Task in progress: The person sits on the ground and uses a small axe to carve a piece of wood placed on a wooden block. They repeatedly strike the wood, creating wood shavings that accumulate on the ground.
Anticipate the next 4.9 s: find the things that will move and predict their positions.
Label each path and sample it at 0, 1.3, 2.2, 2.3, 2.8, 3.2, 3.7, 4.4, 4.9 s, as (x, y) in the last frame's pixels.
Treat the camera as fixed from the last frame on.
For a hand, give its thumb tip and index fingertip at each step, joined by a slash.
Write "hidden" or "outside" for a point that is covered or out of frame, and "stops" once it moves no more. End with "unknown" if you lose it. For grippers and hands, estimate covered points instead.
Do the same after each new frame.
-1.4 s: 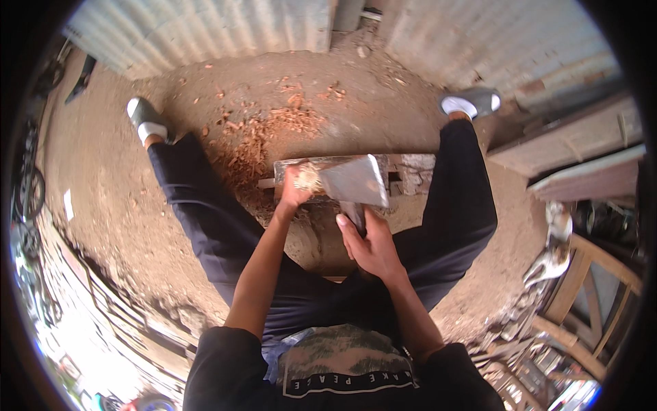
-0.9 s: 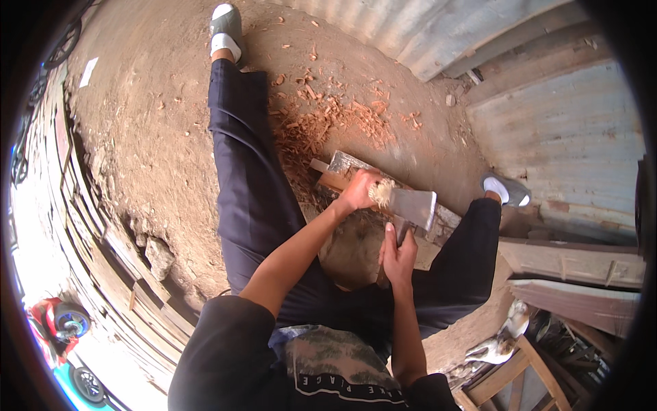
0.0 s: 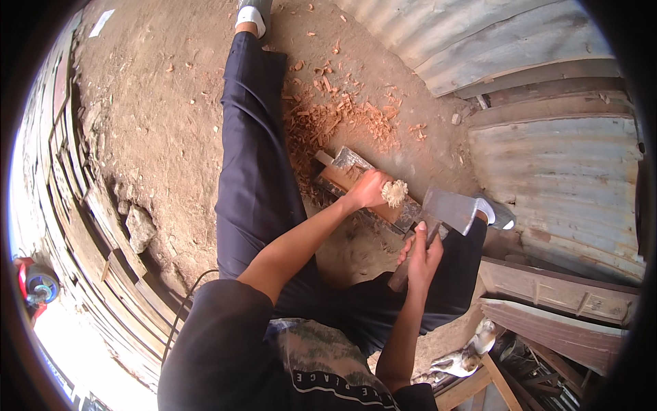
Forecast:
small axe with wooden handle: (442, 216) (418, 206) (406, 227) (407, 225) (424, 194) (430, 194) (421, 238) (424, 239) (443, 229)
chisel with frayed wooden handle: (389, 191) (384, 194) (363, 161) (361, 159) (356, 157) (351, 132) (357, 218) (367, 203) (368, 199)
left hand: (392, 196)/(393, 185) (386, 198)/(394, 184) (369, 154)/(373, 147) (367, 154)/(370, 147) (364, 167)/(367, 152) (369, 142)/(363, 145) (354, 218)/(370, 211) (378, 207)/(376, 200) (374, 208)/(380, 193)
right hand: (423, 223)/(415, 231) (401, 223)/(395, 231) (388, 245)/(385, 254) (388, 245)/(385, 253) (403, 213)/(403, 215) (414, 219)/(407, 229) (407, 255)/(399, 262) (410, 262)/(401, 270) (425, 254)/(415, 258)

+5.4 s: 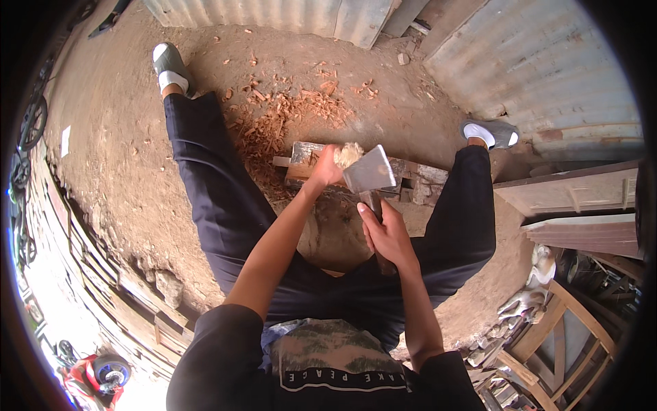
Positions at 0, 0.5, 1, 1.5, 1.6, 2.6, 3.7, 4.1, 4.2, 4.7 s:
small axe with wooden handle: (369, 177) (400, 193) (386, 173) (395, 152) (391, 163) (388, 196) (398, 174) (388, 182) (385, 184) (374, 184)
chisel with frayed wooden handle: (347, 157) (318, 137) (307, 145) (332, 127) (316, 112) (333, 184) (316, 117) (324, 156) (332, 170) (344, 164)
left hand: (356, 161)/(354, 153) (336, 139)/(330, 132) (319, 147)/(325, 143) (338, 135)/(338, 128) (332, 124)/(329, 123) (343, 183)/(343, 174) (332, 123)/(325, 114) (342, 165)/(340, 151) (337, 173)/(337, 158) (348, 170)/(342, 153)
right hand: (363, 208)/(365, 214) (388, 217)/(384, 227) (379, 211)/(376, 218) (380, 179)/(381, 196) (383, 190)/(380, 206) (378, 227)/(378, 234) (383, 199)/(378, 207) (376, 211)/(375, 219) (375, 214)/(375, 220) (368, 200)/(369, 202)

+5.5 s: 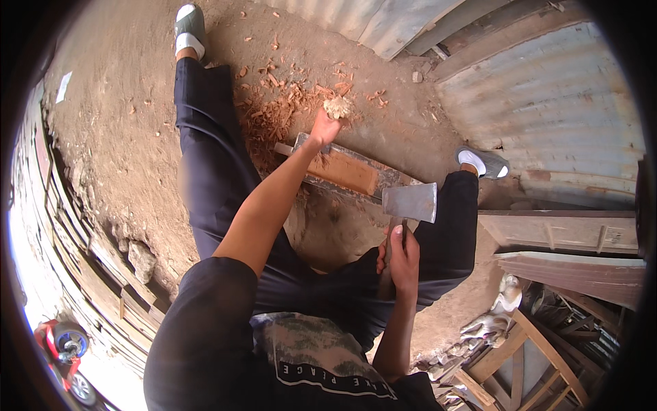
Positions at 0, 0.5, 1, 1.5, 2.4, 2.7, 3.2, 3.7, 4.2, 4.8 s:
small axe with wooden handle: (407, 207) (414, 208) (393, 163) (402, 202) (419, 209) (394, 190) (407, 199) (406, 195) (404, 195) (410, 196)
chisel with frayed wooden handle: (335, 111) (349, 167) (358, 159) (355, 114) (363, 191) (363, 182) (365, 172) stops
left hand: (345, 120)/(346, 114) (352, 173)/(354, 155) (359, 164)/(359, 156) (357, 123)/(357, 115) (353, 191)/(361, 184) (358, 187)/(369, 176) (360, 181)/(368, 165) (355, 172)/(360, 163) stops
right hand: (396, 225)/(386, 234) (398, 228)/(392, 234) (381, 184)/(380, 195) (391, 221)/(385, 231) (409, 224)/(398, 231) (382, 201)/(376, 208) (387, 201)/(379, 206) (385, 198)/(377, 204) stops

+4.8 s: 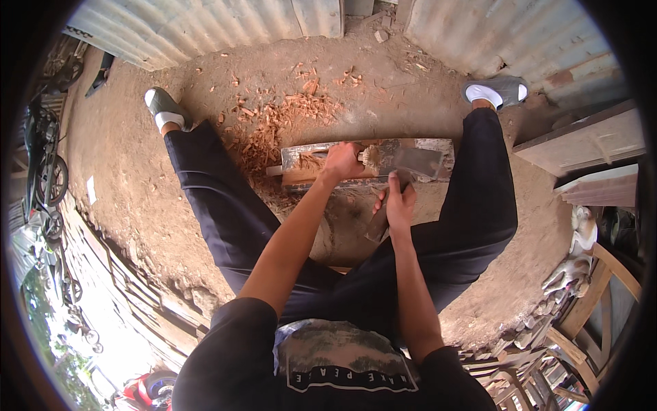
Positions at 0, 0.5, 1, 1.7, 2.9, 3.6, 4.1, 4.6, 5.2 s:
small axe with wooden handle: (414, 165) (402, 166) (400, 168) (404, 177) (406, 172) (404, 172) (401, 173) stops
chisel with frayed wooden handle: (365, 156) (357, 162) (354, 166) (356, 184) (322, 180) (276, 155) (278, 152) (319, 182) (342, 204)
left hand: (359, 162)/(361, 155) (360, 172)/(358, 155) (355, 174)/(360, 158) (350, 191)/(356, 179) (326, 185)/(332, 171) (291, 143)/(289, 149) (291, 139)/(290, 145) (317, 169)/(329, 170) (343, 206)/(352, 195)
right hand: (389, 175)/(386, 182) (390, 179)/(386, 190) (389, 178)/(385, 188) (396, 185)/(389, 195) (392, 180)/(387, 191) stops

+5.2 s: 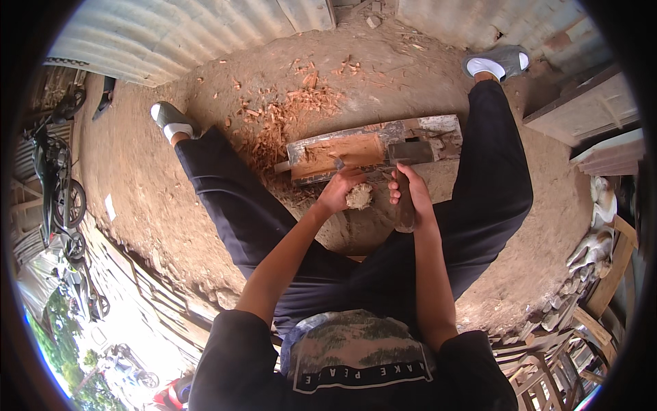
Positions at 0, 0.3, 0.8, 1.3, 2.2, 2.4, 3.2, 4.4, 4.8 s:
chisel with frayed wooden handle: (355, 191) (345, 177) (373, 168) (363, 168) (305, 156) (286, 158) (280, 167) (275, 175) (279, 166)
left hand: (357, 194)/(364, 181) (352, 183)/(357, 169) (373, 181)/(382, 161) (369, 173)/(371, 157) (319, 146)/(315, 142) (300, 151)/(295, 154) (298, 157)/(296, 158) (292, 162)/(290, 159) (295, 162)/(295, 160)

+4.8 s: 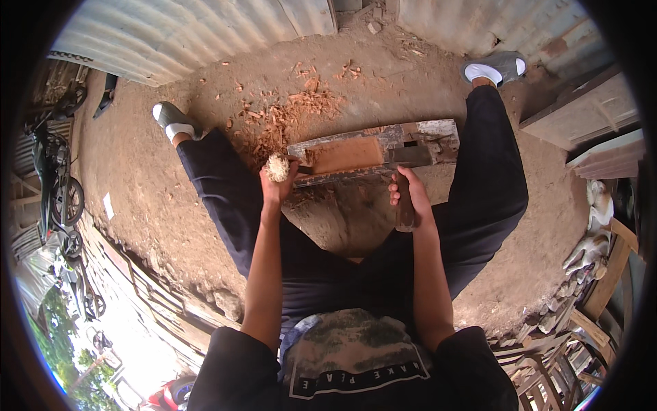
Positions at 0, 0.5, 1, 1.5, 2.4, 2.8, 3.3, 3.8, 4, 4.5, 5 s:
small axe with wooden handle: (408, 157) (405, 158) (406, 157) (401, 158) (228, 140) (256, 184) (261, 171) (265, 163) (226, 178) (236, 189) (266, 177)
chisel with frayed wooden handle: (280, 167) (296, 165) (288, 161) (283, 151) (299, 161) (306, 166) (292, 161) (290, 159) (283, 162) (287, 162) (289, 159)
left hand: (296, 163)/(295, 162) (310, 158)/(310, 156) (305, 156)/(298, 152) (304, 148)/(296, 140) (300, 151)/(296, 149) (316, 151)/(314, 153) (295, 150)/(293, 157) (306, 156)/(298, 160) (301, 150)/(297, 155) stops
right hand: (401, 167)/(396, 178) (397, 167)/(394, 177) (399, 167)/(396, 177) (392, 168)/(389, 179) (245, 187)/(257, 160) (272, 217)/(281, 195) (279, 204)/(287, 181) (276, 202)/(286, 179) (260, 211)/(267, 188) (272, 216)/(280, 188) (279, 211)/(286, 189)

